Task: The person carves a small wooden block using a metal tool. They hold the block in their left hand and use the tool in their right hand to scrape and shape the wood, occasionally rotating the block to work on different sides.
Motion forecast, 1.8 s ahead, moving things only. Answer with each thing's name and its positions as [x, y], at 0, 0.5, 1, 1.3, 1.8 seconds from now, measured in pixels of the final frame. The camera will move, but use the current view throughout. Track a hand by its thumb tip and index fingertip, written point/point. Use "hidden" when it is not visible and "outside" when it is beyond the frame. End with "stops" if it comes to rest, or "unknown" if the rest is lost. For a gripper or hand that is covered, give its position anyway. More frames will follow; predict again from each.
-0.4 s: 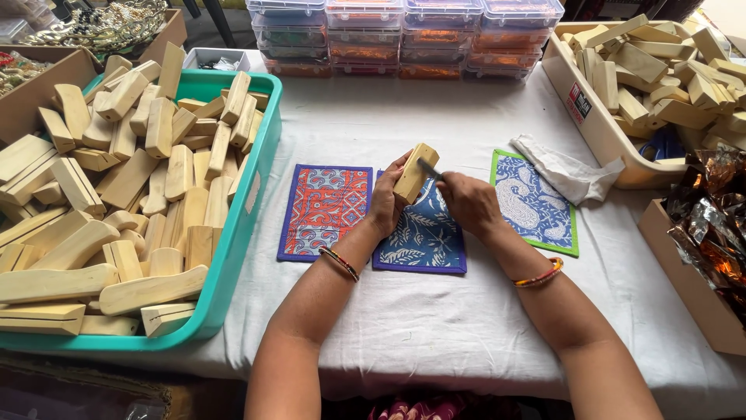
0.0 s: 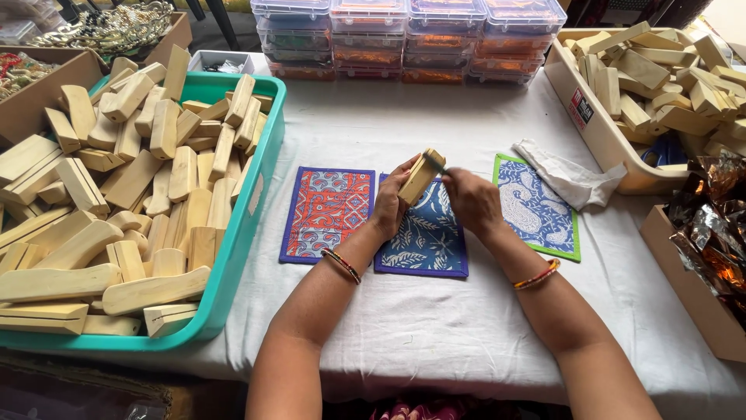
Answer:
small wooden block: [421, 176] [418, 174] [424, 170] [421, 172] [425, 194]
left hand: [405, 176]/[419, 158] [404, 170]/[419, 155] [432, 186]/[420, 152] [423, 191]/[399, 150] [424, 212]/[413, 158]
right hand: [435, 187]/[445, 186] [438, 184]/[447, 185] [443, 181]/[450, 178] [440, 184]/[449, 187] [438, 192]/[451, 203]

